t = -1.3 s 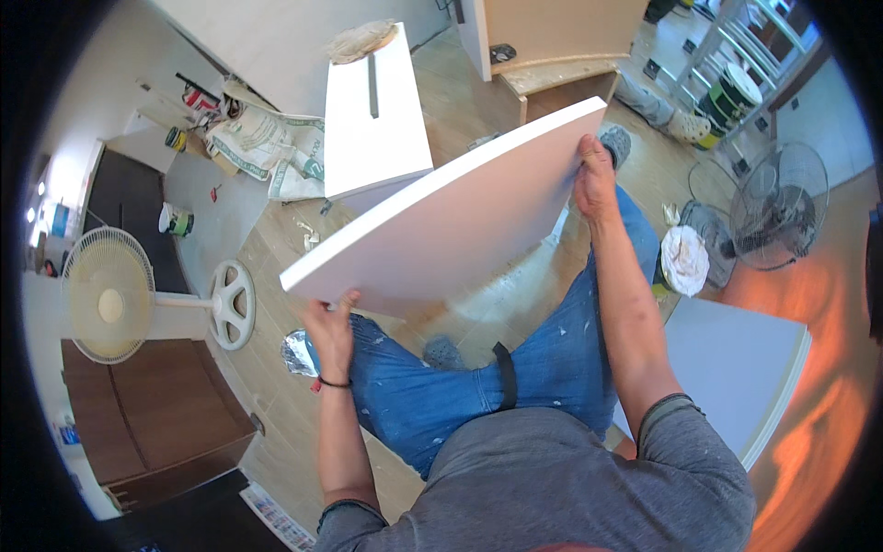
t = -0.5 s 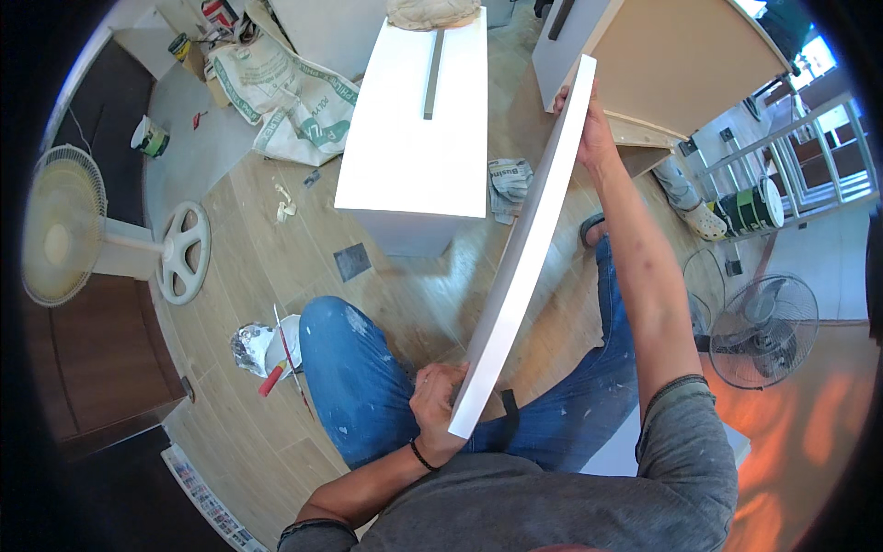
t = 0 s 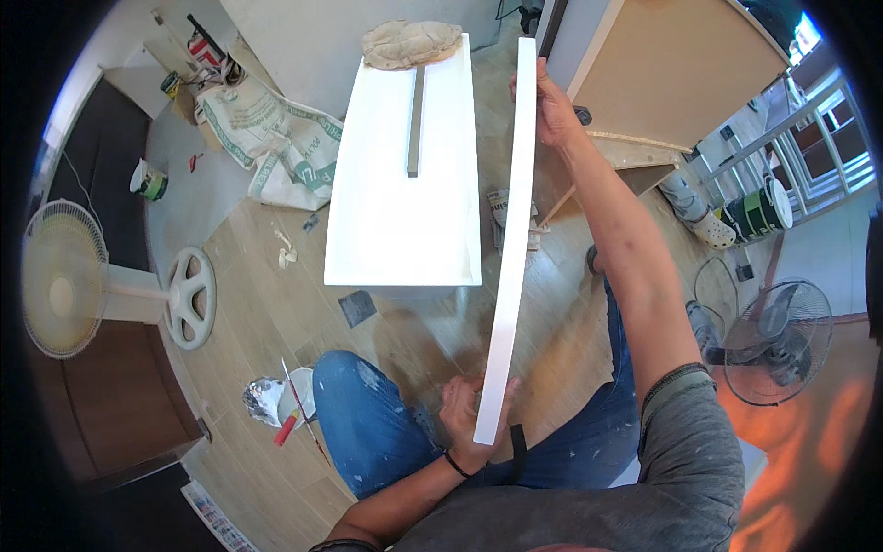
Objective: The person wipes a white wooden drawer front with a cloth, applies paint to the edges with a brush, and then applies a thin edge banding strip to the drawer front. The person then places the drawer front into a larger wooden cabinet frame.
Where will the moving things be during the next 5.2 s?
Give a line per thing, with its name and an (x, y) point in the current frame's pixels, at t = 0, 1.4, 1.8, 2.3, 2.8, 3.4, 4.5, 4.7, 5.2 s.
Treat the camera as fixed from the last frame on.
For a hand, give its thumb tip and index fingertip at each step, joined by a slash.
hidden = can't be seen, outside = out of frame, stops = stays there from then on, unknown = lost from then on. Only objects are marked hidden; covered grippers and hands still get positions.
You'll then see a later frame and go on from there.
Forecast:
white wooden panel: (513, 241) (496, 213) (495, 241) (495, 241) (495, 241) (499, 244) (496, 221) (495, 199) (498, 182)
left hand: (513, 382)/(491, 380) (532, 351)/(493, 338) (522, 363)/(485, 342) (533, 399)/(505, 388) (561, 475)/(545, 448) (466, 257)/(414, 252) (492, 311)/(477, 307) (493, 301)/(475, 299) (511, 270)/(496, 280)
right hand: (545, 57)/(515, 78) (561, 235)/(556, 228) (643, 316)/(641, 297) (642, 370)/(652, 363) (568, 360)/(568, 352) (487, 309)/(465, 309) (486, 293)/(475, 290) (484, 283)/(471, 282) (492, 265)/(476, 261)

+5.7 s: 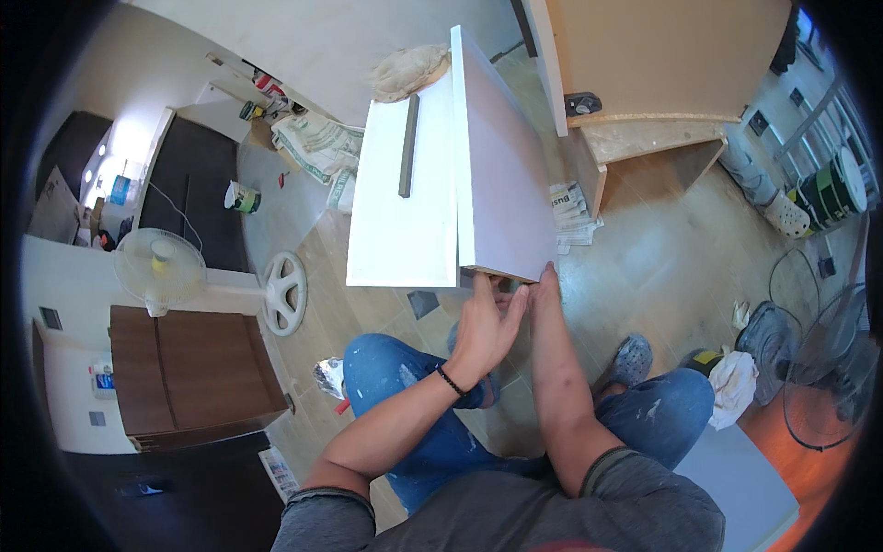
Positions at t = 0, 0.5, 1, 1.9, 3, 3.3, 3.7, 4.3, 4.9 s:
white wooden panel: (502, 179) (499, 183) (516, 205) stops
white wooden panel: (738, 483) (738, 483) (738, 483) (738, 483) (694, 510) (696, 508) (693, 504) (656, 549) outside
left hand: (524, 289)/(496, 267) (517, 348)/(498, 325) (537, 417)/(541, 380) (531, 377)/(548, 350) (520, 384)/(538, 354) (514, 377)/(530, 347) (506, 366)/(519, 335) (522, 373)/(538, 343) unknown

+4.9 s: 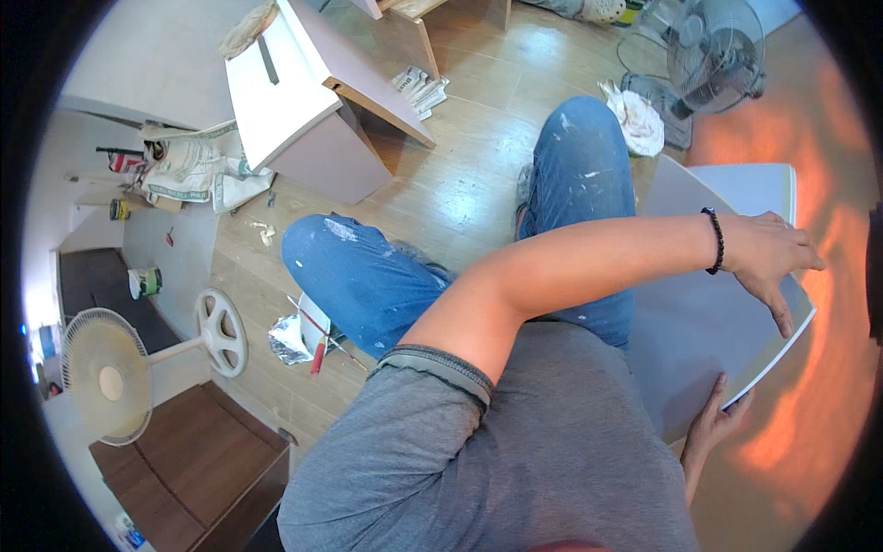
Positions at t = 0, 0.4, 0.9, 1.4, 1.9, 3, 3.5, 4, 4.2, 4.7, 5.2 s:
white wooden panel: (704, 317) (694, 314) (672, 323) (676, 332) (687, 332) (661, 267) (541, 124) (381, 137) (368, 158) (374, 166) (365, 163)
left hand: (773, 333)/(803, 260) (749, 329)/(772, 275) (741, 315)/(755, 248) (740, 297)/(747, 226) (749, 316)/(762, 250) (691, 193)/(672, 130) (431, 84)/(381, 56) (277, 168)/(252, 166) (271, 192)/(250, 192) (267, 198)/(250, 204) (258, 195)/(247, 199)
right hand: (721, 374)/(734, 366) (689, 386)/(702, 382) (705, 367)/(722, 355) (712, 347)/(726, 337) (712, 357)/(725, 346) (719, 290)/(735, 287) (628, 131)/(652, 105) (437, 98)/(447, 57) (407, 118)/(409, 78) (379, 126)/(373, 87) (372, 127)/(363, 89)

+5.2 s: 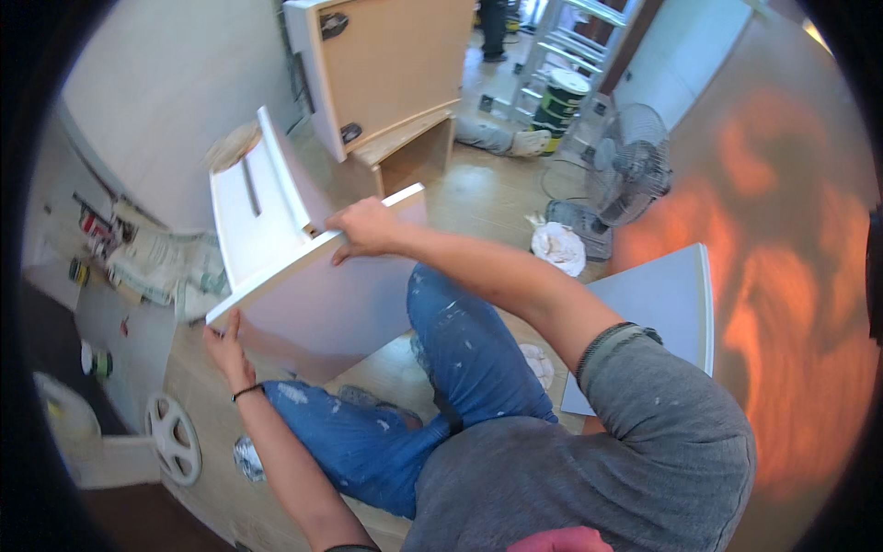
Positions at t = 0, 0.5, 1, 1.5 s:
left hand: (235, 308)/(223, 309) (238, 298)/(222, 299) (232, 297)/(218, 299) (226, 298)/(199, 306)
right hand: (339, 266)/(334, 230) (340, 259)/(341, 224) (335, 242)/(334, 212) (352, 216)/(351, 183)

